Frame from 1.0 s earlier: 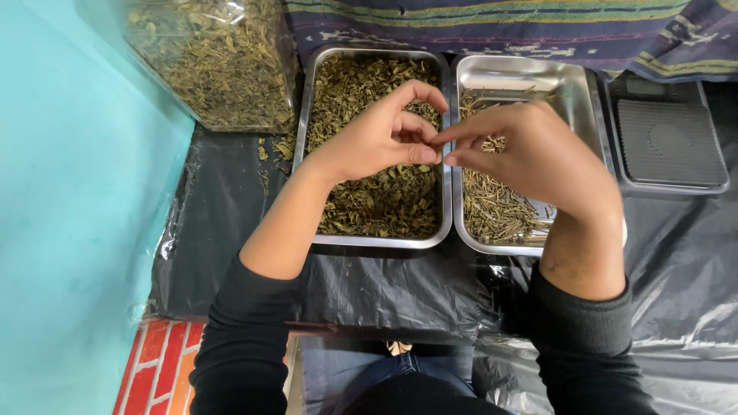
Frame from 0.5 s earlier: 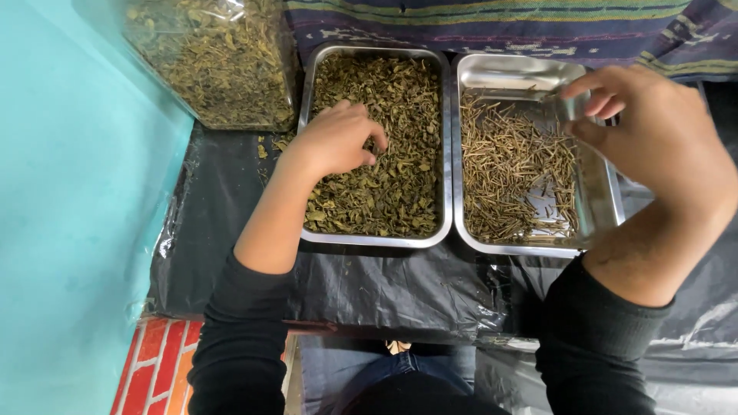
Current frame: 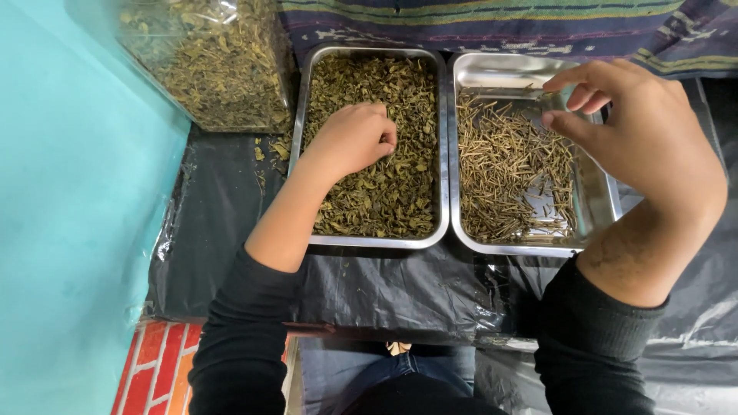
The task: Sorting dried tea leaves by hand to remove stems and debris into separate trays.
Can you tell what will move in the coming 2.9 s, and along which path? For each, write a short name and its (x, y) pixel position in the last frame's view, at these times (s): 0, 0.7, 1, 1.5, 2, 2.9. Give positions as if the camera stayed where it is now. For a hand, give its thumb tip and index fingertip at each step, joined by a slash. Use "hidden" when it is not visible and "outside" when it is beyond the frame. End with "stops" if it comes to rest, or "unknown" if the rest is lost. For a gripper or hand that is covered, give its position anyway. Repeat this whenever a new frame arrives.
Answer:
small dried tea stem: hidden (395, 155) (409, 151) (458, 139) hidden hidden
left hand: (393, 153)/(390, 153) (391, 153)/(391, 162) (409, 149)/(407, 151) (427, 152)/(433, 138) (381, 200)/(368, 195) (395, 163)/(407, 152)
right hand: (545, 121)/(550, 94) (524, 127)/(527, 101) (510, 130)/(509, 106) (461, 141)/(465, 143) (578, 96)/(593, 53) (504, 121)/(509, 82)

